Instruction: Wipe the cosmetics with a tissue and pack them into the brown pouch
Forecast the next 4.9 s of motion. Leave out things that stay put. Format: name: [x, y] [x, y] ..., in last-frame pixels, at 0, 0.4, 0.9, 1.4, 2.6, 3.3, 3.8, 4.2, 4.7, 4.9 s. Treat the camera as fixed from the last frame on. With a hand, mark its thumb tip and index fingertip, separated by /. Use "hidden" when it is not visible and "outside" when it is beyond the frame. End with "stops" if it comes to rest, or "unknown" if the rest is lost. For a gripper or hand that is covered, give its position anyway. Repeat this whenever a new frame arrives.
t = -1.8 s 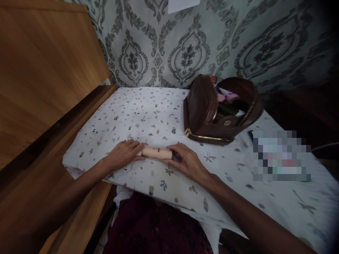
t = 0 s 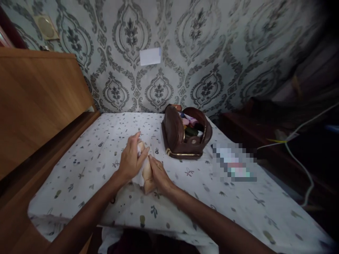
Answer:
peach cosmetic tube: [146, 168] [149, 175] [151, 166] [147, 142] [141, 162] [157, 151] [209, 111] [194, 115] [189, 115] [189, 115]
white tissue: [139, 176] [127, 171] [144, 172] [144, 170] hidden [127, 167] [148, 161] [145, 165] stops
left hand: [146, 148]/[142, 140] [155, 147]/[139, 154] [140, 134]/[150, 136] [154, 149]/[149, 147] [135, 165]/[133, 160] [142, 153]/[142, 149] [157, 144]/[156, 147] [153, 149]/[152, 152] stops
right hand: [148, 153]/[143, 163] [146, 157]/[151, 172] [154, 151]/[150, 165] [158, 149]/[153, 152] [147, 160]/[150, 161] [178, 140]/[175, 148] [217, 120]/[219, 121] [197, 121]/[198, 123] [190, 123]/[194, 121] [189, 122]/[193, 120]

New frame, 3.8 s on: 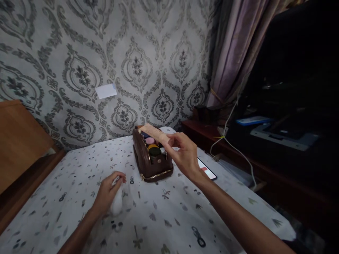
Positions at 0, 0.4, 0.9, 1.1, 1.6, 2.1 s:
peach cosmetic tube: [156, 135] [150, 137] [149, 137] stops
left hand: [123, 177]/[125, 179] [123, 182]/[124, 185] stops
right hand: [163, 141]/[166, 141] [154, 142]/[156, 143] [151, 144]/[155, 141] [150, 143]/[153, 140] [150, 142]/[152, 144] [152, 143]/[150, 141]

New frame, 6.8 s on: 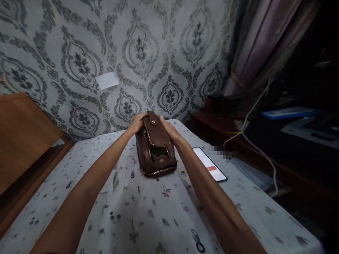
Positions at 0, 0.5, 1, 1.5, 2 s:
right hand: [158, 114]/[152, 125] [156, 133]/[155, 132] [158, 134]/[157, 131] [164, 141]/[162, 133] [164, 142]/[162, 133]

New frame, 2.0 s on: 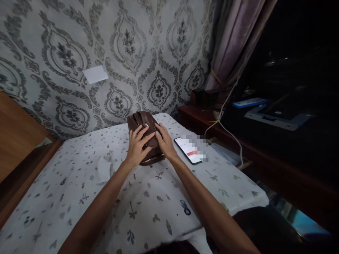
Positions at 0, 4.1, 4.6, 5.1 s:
left hand: [151, 143]/[155, 134] [145, 108]/[142, 108] [145, 107]/[143, 107] unknown
right hand: [155, 131]/[153, 124] [143, 143]/[151, 128] [143, 144]/[150, 129] [143, 144]/[149, 130]

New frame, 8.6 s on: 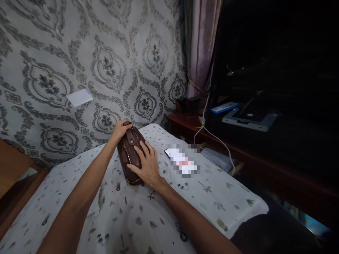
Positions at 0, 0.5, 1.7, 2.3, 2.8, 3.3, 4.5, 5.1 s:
left hand: [132, 126]/[130, 128] [123, 128]/[122, 131] [131, 128]/[130, 127] [134, 126]/[131, 130] [133, 129]/[131, 130] [123, 133]/[118, 136] [130, 136]/[128, 132] [141, 159]/[135, 132]
right hand: [128, 164]/[134, 147] [132, 162]/[134, 147] [131, 162]/[134, 147] [130, 162]/[132, 148] [130, 163]/[133, 148] [132, 163]/[136, 148] [132, 165]/[135, 148] [129, 170]/[144, 144]

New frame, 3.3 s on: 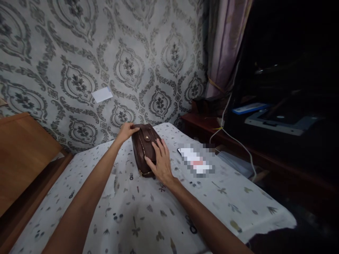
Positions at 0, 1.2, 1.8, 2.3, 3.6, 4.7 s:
left hand: [139, 128]/[134, 131] [146, 131]/[144, 128] [155, 152]/[151, 128] stops
right hand: [147, 156]/[151, 142] [147, 157]/[150, 142] [143, 162]/[159, 139] [144, 161]/[161, 138] [160, 151]/[158, 138] [162, 150]/[160, 137]

